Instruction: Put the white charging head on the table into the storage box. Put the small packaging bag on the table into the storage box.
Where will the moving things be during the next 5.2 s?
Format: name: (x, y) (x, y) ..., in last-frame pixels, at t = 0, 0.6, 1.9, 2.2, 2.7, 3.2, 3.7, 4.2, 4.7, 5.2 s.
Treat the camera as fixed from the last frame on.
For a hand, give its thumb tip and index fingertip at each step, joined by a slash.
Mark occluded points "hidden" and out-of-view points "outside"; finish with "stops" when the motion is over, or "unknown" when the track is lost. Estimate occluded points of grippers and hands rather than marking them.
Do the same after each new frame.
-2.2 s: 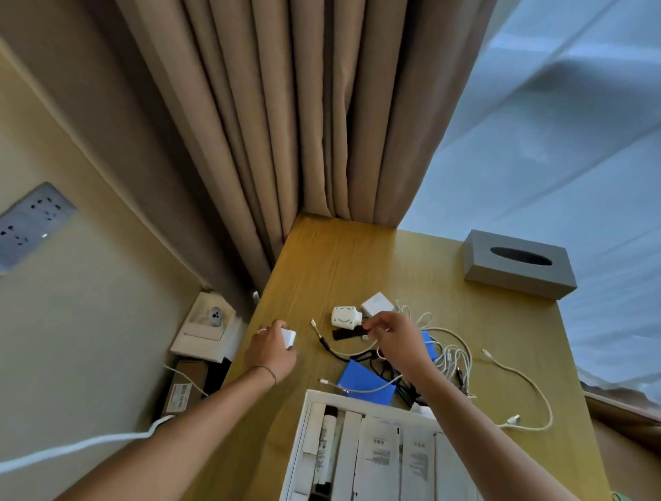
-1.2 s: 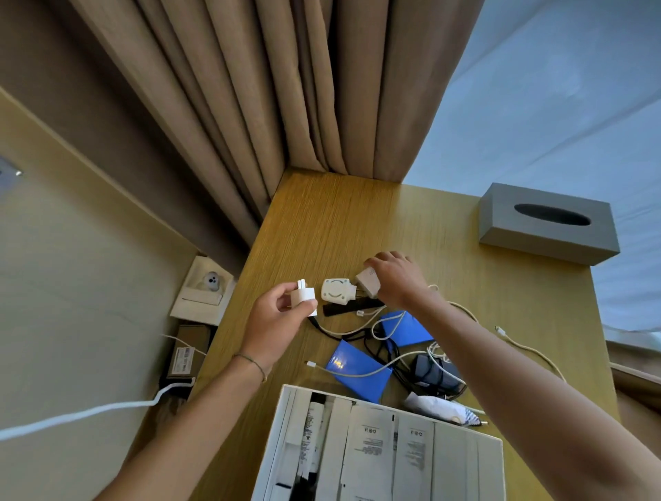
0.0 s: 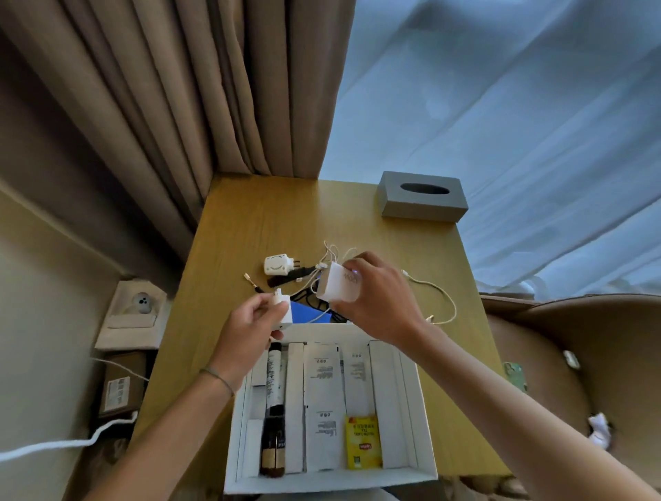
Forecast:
small white charging head: (282, 308) (309, 390) (331, 356) stops
large white charging head: (339, 283) (350, 358) (356, 355) stops
small white and orange snack packet: (364, 327) (364, 327) (364, 327) (364, 327) (364, 327) (375, 325) (376, 293) (293, 272) (259, 281) (282, 302)
white data cable: (322, 313) (322, 313) (322, 313) (322, 313) (322, 313) (322, 313) (372, 295) (311, 323) (302, 326) (303, 292)
left hand: (285, 301)/(288, 299) (324, 390)/(314, 377) (347, 358)/(326, 351) (332, 353)/(331, 341) (353, 300)/(358, 295) (372, 327)/(368, 317) (384, 295)/(373, 300) (292, 261)/(294, 267) (255, 270)/(260, 271) (281, 293)/(280, 294)
right hand: (332, 305)/(343, 266) (348, 372)/(354, 350) (371, 370)/(369, 375) (375, 341)/(379, 353) (395, 295)/(385, 297) (390, 327)/(382, 324) (388, 270)/(383, 273) (327, 302)/(319, 305) (309, 300)/(315, 303) (318, 296)/(321, 298)

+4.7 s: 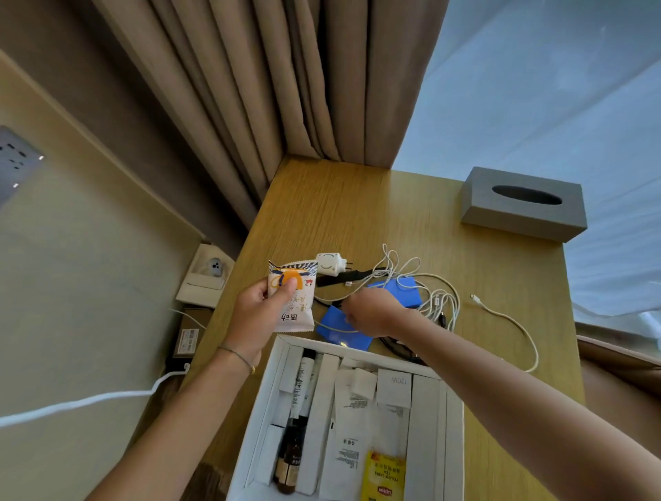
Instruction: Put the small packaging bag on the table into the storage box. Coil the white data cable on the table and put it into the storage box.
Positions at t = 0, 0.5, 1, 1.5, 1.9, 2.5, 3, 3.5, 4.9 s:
small white and orange snack packet: (293, 295) (311, 327) (363, 431) (384, 456) (376, 472) stops
white data cable: (346, 331) (353, 295) (367, 291) (376, 307) (378, 285) (332, 243) (360, 281) (284, 209) (300, 279)
left hand: (293, 280)/(298, 281) (315, 312)/(315, 313) (367, 418)/(366, 396) (380, 421)/(375, 406) (379, 314)/(369, 333) (258, 242)/(266, 255) (342, 290)/(356, 309) (194, 171)/(188, 210) (258, 289)/(274, 324)
right hand: (354, 312)/(360, 317) (364, 311)/(367, 314) (379, 297)/(361, 296) (389, 325)/(388, 333) (381, 310)/(375, 316) (419, 297)/(414, 312) (351, 299)/(355, 321) (358, 289)/(361, 311) (320, 302)/(320, 329)

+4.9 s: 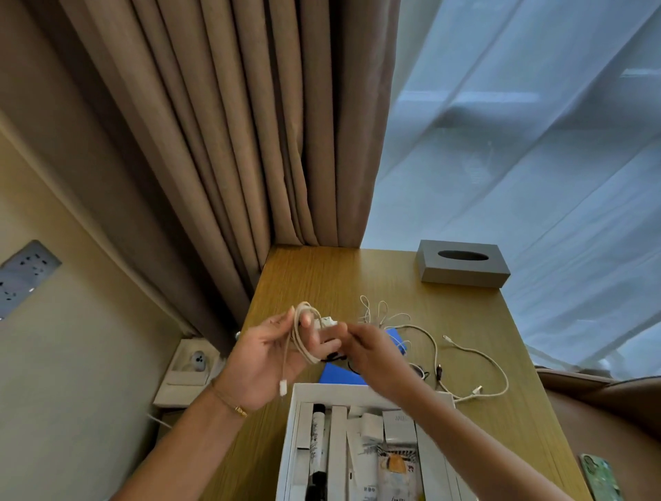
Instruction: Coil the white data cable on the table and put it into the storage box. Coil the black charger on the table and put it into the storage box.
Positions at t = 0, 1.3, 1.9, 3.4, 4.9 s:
white data cable: (307, 333) (332, 388) (344, 408) (393, 446) (363, 464)
black charger with cord: (406, 375) (406, 375) (406, 375) (406, 375) (420, 379)
left hand: (303, 312)/(318, 330) (325, 352)/(332, 386) (336, 376)/(343, 402) (407, 476)/(408, 466) (417, 377)/(420, 363)
right hand: (336, 331)/(338, 352) (339, 372)/(347, 394) (373, 422)/(366, 435) (408, 433)/(397, 440) (468, 372)/(459, 370)

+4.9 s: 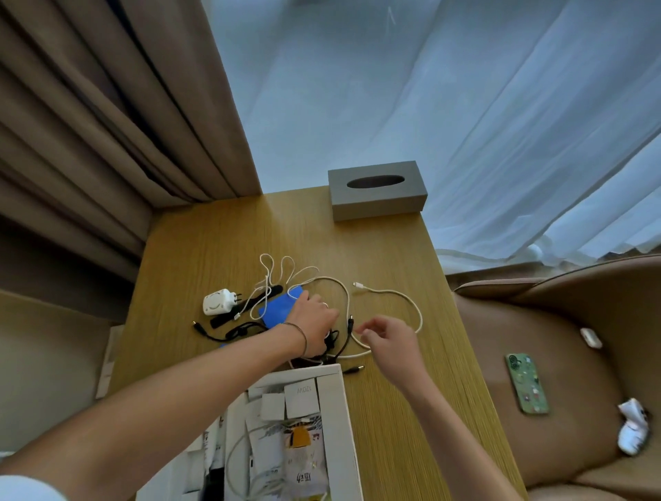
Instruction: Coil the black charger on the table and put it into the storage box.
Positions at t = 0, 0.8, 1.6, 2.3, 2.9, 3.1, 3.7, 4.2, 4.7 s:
black charger with cord: (326, 341) (331, 333) (292, 261) (185, 282) (177, 400) (147, 393) (158, 405) (179, 438) (196, 427)
left hand: (322, 340)/(325, 323) (321, 339)/(319, 315) (294, 277)/(287, 253) (168, 294)/(175, 274) (160, 421)/(175, 360) (98, 434)/(113, 351) (166, 410)/(166, 374) (148, 469)/(152, 394) (182, 452)/(174, 404)
right hand: (365, 331)/(354, 332) (370, 327)/(359, 329) (345, 298)/(334, 289) (230, 312)/(226, 334) (173, 349)/(183, 361) (176, 344)/(167, 379) (178, 387)/(177, 415) (186, 397)/(184, 425) (199, 426)/(202, 406)

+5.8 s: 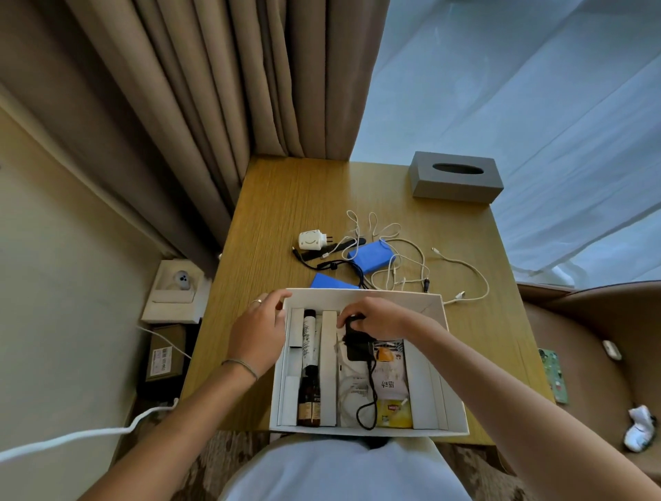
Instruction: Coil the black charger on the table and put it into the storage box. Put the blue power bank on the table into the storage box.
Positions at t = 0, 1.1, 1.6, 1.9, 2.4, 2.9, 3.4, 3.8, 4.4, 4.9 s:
blue power bank: (333, 283) (333, 283) (333, 283) (342, 288) (341, 287) (337, 237) (347, 247) (367, 320) (376, 391) (369, 406)
left hand: (279, 308)/(289, 291) (316, 272)/(330, 266) (330, 268)/(342, 266) (331, 294)/(342, 276) (332, 298)/(341, 274) (341, 265)/(344, 224) (332, 267)/(340, 220) (337, 256)/(339, 265) (348, 303)/(351, 307) (361, 333)/(362, 338)
right hand: (353, 321)/(338, 325) (377, 275)/(363, 268) (386, 249)/(375, 245) (389, 254)/(381, 252) (399, 250)/(392, 249) (360, 230)/(346, 235) (358, 246)/(341, 244) (383, 309)/(378, 297) (389, 385)/(383, 368) (381, 401)/(372, 382)

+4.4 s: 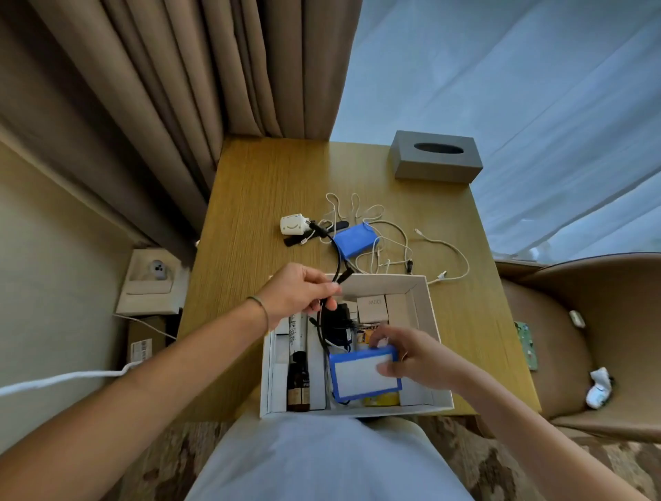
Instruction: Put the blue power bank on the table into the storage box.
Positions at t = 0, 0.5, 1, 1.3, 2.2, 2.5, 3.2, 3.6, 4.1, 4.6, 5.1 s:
blue power bank: (365, 374) (357, 388) stops
blue power bank: (355, 240) (355, 240) (355, 240) (355, 240) (355, 240) (355, 240) (366, 235) (373, 201) (395, 198) (413, 220) (405, 279)
left hand: (335, 289)/(338, 293) (348, 318)/(349, 323) (358, 336)/(359, 333) (366, 343)/(371, 342) (379, 264)/(383, 263) (356, 240)/(361, 231) (363, 253)/(351, 228) (377, 222)/(368, 187) (375, 219)/(399, 164) (338, 258)/(314, 271) (308, 260)/(312, 266)
right hand: (377, 367)/(371, 351) (369, 382)/(359, 365) (421, 350)/(400, 356) (407, 338)/(390, 340) (419, 253)/(405, 246) (410, 241)/(398, 235) (415, 250)/(404, 244) (398, 219)/(391, 227) (406, 172)/(362, 205) (414, 218)/(382, 206) (404, 290)/(376, 266)

